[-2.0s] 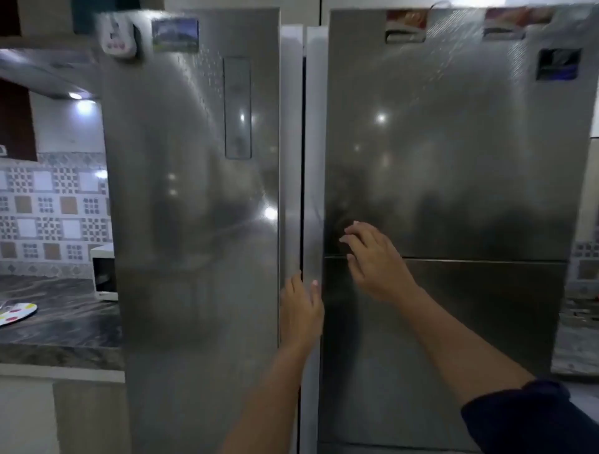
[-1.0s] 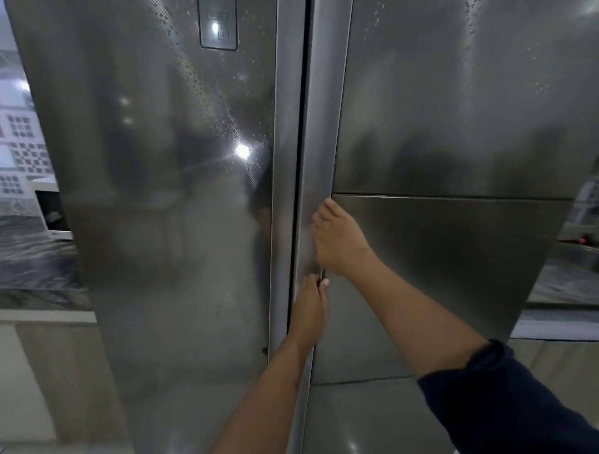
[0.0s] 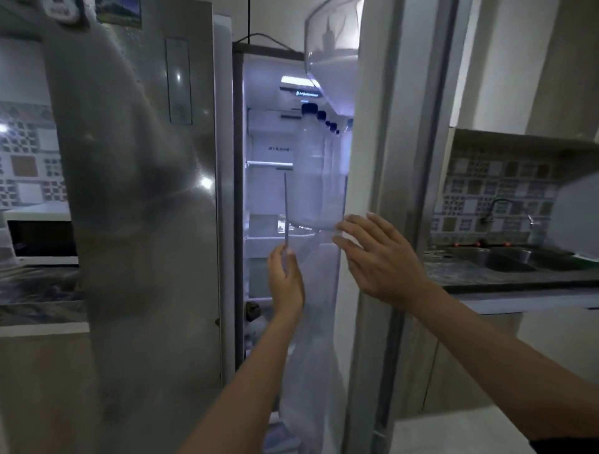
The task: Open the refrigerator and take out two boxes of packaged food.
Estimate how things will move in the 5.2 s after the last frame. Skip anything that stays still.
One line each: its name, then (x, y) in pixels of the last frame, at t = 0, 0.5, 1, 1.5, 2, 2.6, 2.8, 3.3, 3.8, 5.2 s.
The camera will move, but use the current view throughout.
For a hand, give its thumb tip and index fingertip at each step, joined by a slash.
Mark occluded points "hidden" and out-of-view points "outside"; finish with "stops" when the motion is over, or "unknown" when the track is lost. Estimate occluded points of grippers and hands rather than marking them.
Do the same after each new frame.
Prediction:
stainless steel refrigerator door: (384, 271) (435, 270) (468, 265) (486, 251) (456, 264) stops
clear plastic sandwich box with barcode: (283, 227) (283, 227) (283, 227) (283, 227) (283, 227) (283, 227) (283, 227) (283, 227) (291, 223) (248, 252)
clear plastic sandwich box with barcode: hidden (306, 224) (306, 224) (306, 224) (306, 224) (306, 224) (306, 224) (306, 224) (305, 222) (300, 238)
left hand: (290, 250)/(289, 242) (371, 200)/(366, 192) (425, 210)/(412, 186) (454, 217)/(449, 190) (442, 226)/(446, 201) (309, 237)/(302, 232) (285, 233)/(278, 230) (282, 224)/(271, 224) (291, 227)/(286, 223) (265, 269)/(229, 248)
right hand: (352, 253)/(340, 237) (400, 224)/(401, 192) (480, 228)/(487, 187) (516, 226)/(529, 189) (480, 231)/(483, 209) (337, 239)/(331, 230) (321, 235)/(319, 231) (305, 225)/(315, 226) (302, 230)/(310, 224) (296, 257)/(299, 235)

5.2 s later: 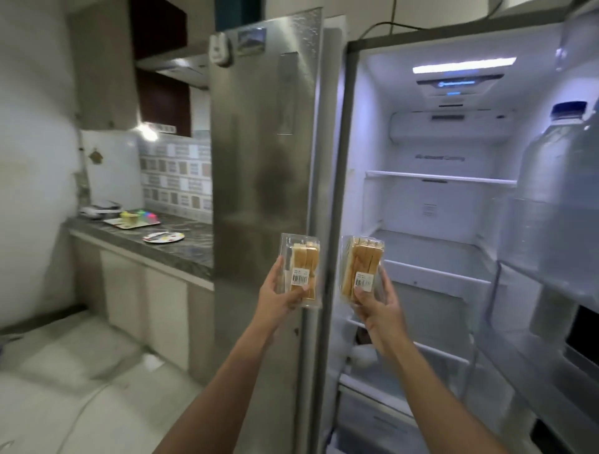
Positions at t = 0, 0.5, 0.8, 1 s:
clear plastic sandwich box with barcode: (301, 270) (113, 254) (61, 237) (54, 229)
clear plastic sandwich box with barcode: (362, 270) (174, 254) (124, 245) (121, 232)
left hand: (311, 294)/(288, 261) (120, 273)/(102, 244) (67, 253)/(47, 227) (62, 243)/(39, 221)
right hand: (355, 292)/(375, 265) (169, 275)/(192, 252) (118, 261)/(143, 240) (116, 246)/(138, 228)

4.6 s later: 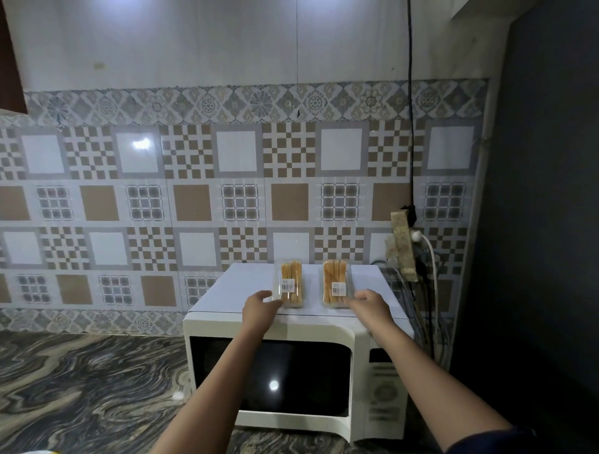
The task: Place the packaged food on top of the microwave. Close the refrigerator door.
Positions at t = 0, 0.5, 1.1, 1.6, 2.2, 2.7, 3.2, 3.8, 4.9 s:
left hand: (282, 300)/(270, 292) (280, 401)/(273, 368) unknown
right hand: (346, 297)/(351, 302) (410, 453)/(423, 425) unknown

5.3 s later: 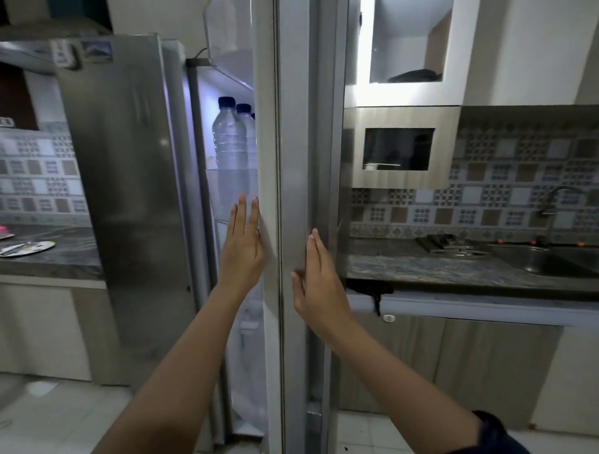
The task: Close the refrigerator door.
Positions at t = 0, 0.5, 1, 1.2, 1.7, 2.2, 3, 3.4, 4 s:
stainless steel refrigerator door: (290, 295) (283, 258) (282, 239) (278, 231) (278, 221) (281, 217) (285, 216) (250, 214) hidden
left hand: (258, 227)/(249, 195) (209, 216)/(202, 188) (174, 188)/(166, 166) (187, 161)/(176, 138) (246, 170)/(237, 146) (246, 181)/(238, 161) (236, 198)/(230, 179) (181, 220)/(172, 208) outside
right hand: (292, 267)/(309, 231) (219, 237)/(238, 197) (218, 208)/(220, 181) (247, 189)/(253, 168) (264, 172)/(266, 151) (273, 188)/(271, 164) (264, 196)/(258, 177) (198, 209)/(191, 205) (32, 235)/(23, 231)

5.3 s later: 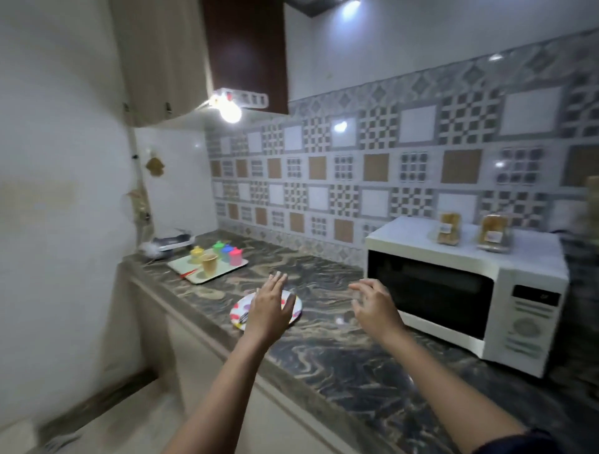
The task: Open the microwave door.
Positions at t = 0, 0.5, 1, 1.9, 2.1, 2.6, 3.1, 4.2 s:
white microwave door with dark window: (429, 293) (429, 293) (429, 293) (418, 287) (416, 287) (413, 296) (399, 305) (336, 300)
left hand: (294, 293)/(286, 273) (436, 293)/(433, 283) (499, 310)/(497, 313) (499, 312)/(492, 318) (498, 305)/(492, 310) (493, 315)/(494, 318) (444, 338)/(436, 343) (278, 304)/(282, 313)
right hand: (355, 299)/(349, 287) (499, 296)/(496, 284) (533, 276)/(529, 256) (531, 272)/(523, 255) (530, 272)/(523, 254) (530, 273)/(521, 255) (448, 286)/(443, 279) (275, 279)/(285, 275)

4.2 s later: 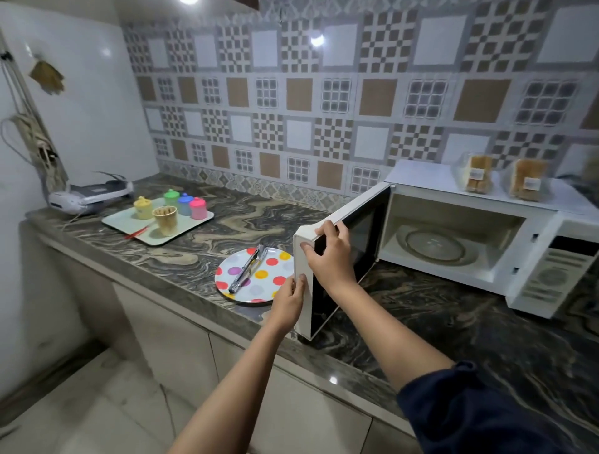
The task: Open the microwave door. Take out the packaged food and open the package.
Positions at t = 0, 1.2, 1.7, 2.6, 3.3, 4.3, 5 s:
clear plastic sandwich box with barcode: (475, 173) (475, 173) (475, 173) (482, 173) (490, 204) (445, 327) (445, 320)
clear plastic sandwich box with barcode: (528, 180) (528, 180) (528, 180) (519, 175) (537, 213) (510, 350) (515, 338)
white microwave door with dark window: (348, 257) (325, 246) stops
left hand: (304, 274)/(307, 283) (433, 157)/(427, 142) (483, 157)/(456, 152) (492, 172)/(469, 165) (501, 203)/(473, 183) (455, 329)/(429, 302) (435, 353)/(433, 328)
right hand: (303, 244)/(315, 238) (487, 176)/(481, 169) (547, 176)/(557, 169) (508, 181)/(520, 166) (526, 221)/(555, 201) (504, 357)/(531, 343) (454, 352)/(445, 345)

